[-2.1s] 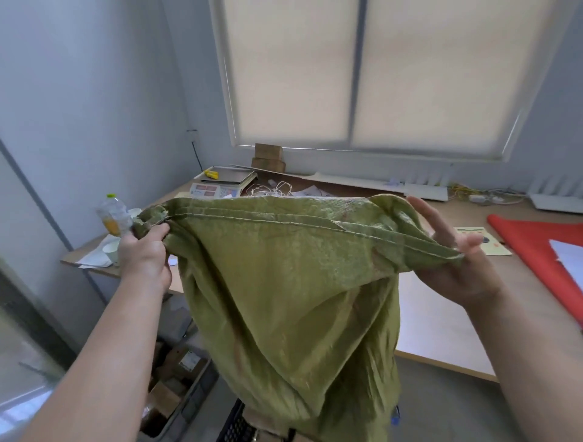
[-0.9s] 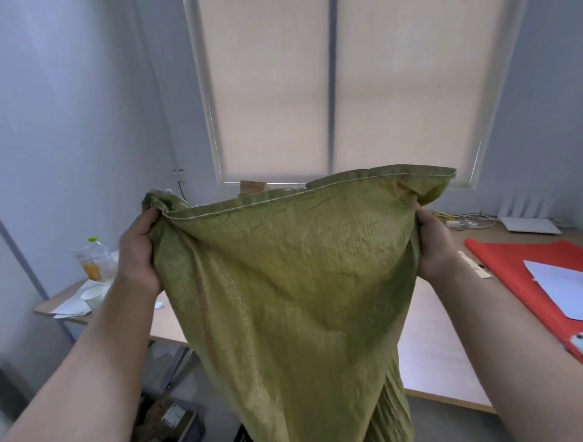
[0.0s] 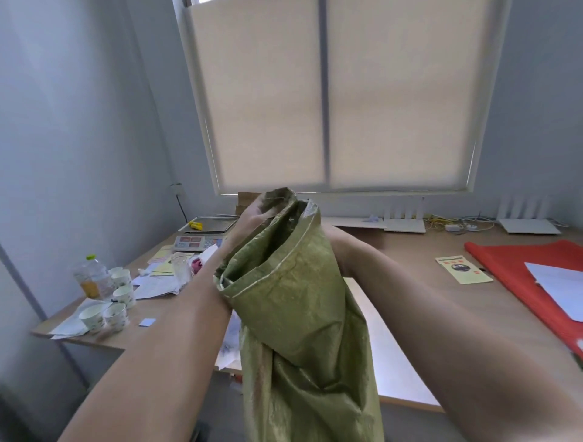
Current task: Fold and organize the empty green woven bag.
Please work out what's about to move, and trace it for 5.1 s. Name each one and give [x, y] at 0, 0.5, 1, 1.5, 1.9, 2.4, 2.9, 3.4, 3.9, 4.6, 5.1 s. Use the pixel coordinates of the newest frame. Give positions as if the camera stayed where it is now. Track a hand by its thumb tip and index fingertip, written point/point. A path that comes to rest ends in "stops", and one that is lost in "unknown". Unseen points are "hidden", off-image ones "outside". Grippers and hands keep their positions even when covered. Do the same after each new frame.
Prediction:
green woven bag: [289, 315] [288, 314] [299, 295] [304, 297] [297, 295] [292, 308] [279, 328] [303, 308] [319, 305] [276, 308] [286, 302]

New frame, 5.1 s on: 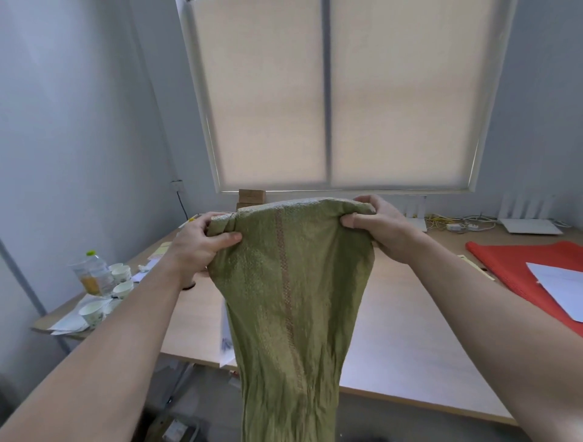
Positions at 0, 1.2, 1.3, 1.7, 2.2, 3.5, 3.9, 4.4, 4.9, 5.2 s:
green woven bag: [290, 301] [278, 307] [281, 308] [283, 301] [276, 298] [289, 298] [275, 296] [267, 299] [253, 303] [278, 304]
left hand: [242, 238]/[236, 221] [229, 216]/[242, 222] [235, 225]/[223, 212] [243, 234]/[229, 213] [227, 204]/[207, 203] [225, 214]/[232, 221] [238, 227]/[232, 210] [229, 228]/[231, 220] [221, 202]/[204, 210] [245, 246]/[209, 205]
right hand: [342, 223]/[345, 205] [335, 231]/[334, 201] [338, 226]/[338, 205] [344, 213]/[346, 209] [332, 225]/[361, 176] [336, 212]/[341, 186] [340, 200]/[346, 199] [332, 222]/[351, 175] [329, 214]/[335, 203] [336, 203]/[334, 202]

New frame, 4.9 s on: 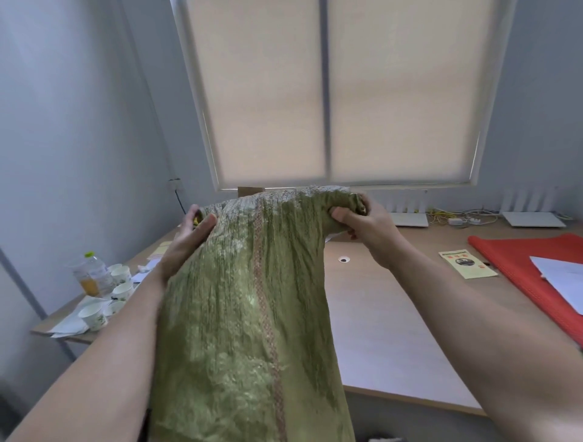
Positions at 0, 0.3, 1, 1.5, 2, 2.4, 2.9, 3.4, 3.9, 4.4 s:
green woven bag: [255, 305] [281, 306] [294, 303] [297, 279] [304, 260] [296, 246] [286, 248] [284, 244] [272, 244] [290, 229]
left hand: [219, 202]/[202, 210] [246, 246]/[207, 204] [240, 224]/[205, 202] [230, 232]/[218, 210] [241, 223]/[212, 202] [242, 228]/[227, 198] [235, 225]/[225, 219] [224, 216]/[223, 222] [216, 240]/[231, 241] [258, 240]/[206, 192]
right hand: [332, 212]/[337, 200] [339, 200]/[337, 200] [323, 223]/[339, 182] [324, 209]/[354, 170] [332, 209]/[350, 190] [331, 195]/[347, 174] [330, 185]/[352, 155] [316, 222]/[332, 147] [311, 251]/[325, 157] [338, 226]/[345, 179]

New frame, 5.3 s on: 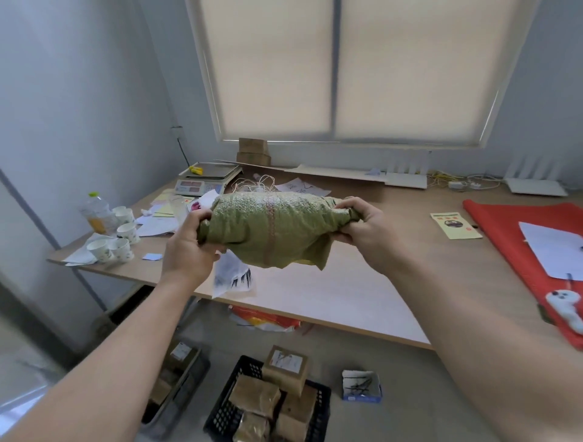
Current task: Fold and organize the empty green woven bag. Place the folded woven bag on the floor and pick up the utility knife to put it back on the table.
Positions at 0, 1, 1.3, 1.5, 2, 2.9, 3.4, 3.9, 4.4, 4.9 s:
green woven bag: [275, 228] [240, 381] outside outside outside outside outside outside outside outside
left hand: [220, 245]/[222, 214] [184, 388]/[186, 364] outside/[219, 441] outside outside outside outside outside outside outside
right hand: [344, 231]/[334, 214] [289, 397]/[296, 371] outside outside outside outside outside outside outside outside

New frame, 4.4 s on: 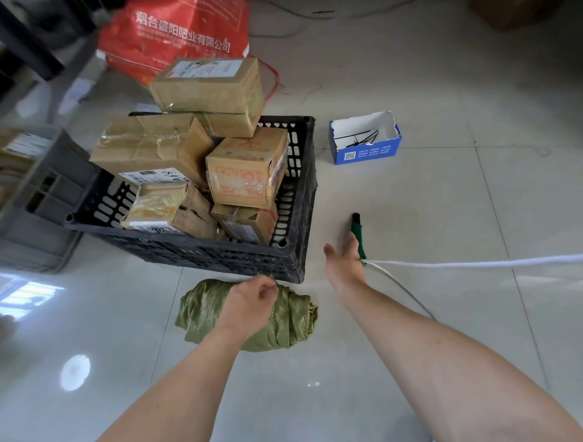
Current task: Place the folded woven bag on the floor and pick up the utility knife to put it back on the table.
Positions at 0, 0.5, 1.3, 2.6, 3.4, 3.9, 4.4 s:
green and black utility knife: [358, 237] [357, 230] [352, 247] hidden hidden outside outside
left hand: [273, 287]/[278, 288] [304, 283]/[306, 281] [339, 253]/[329, 248] unknown
right hand: [331, 245]/[351, 231] [343, 246]/[348, 241] [358, 259]/[360, 242] unknown

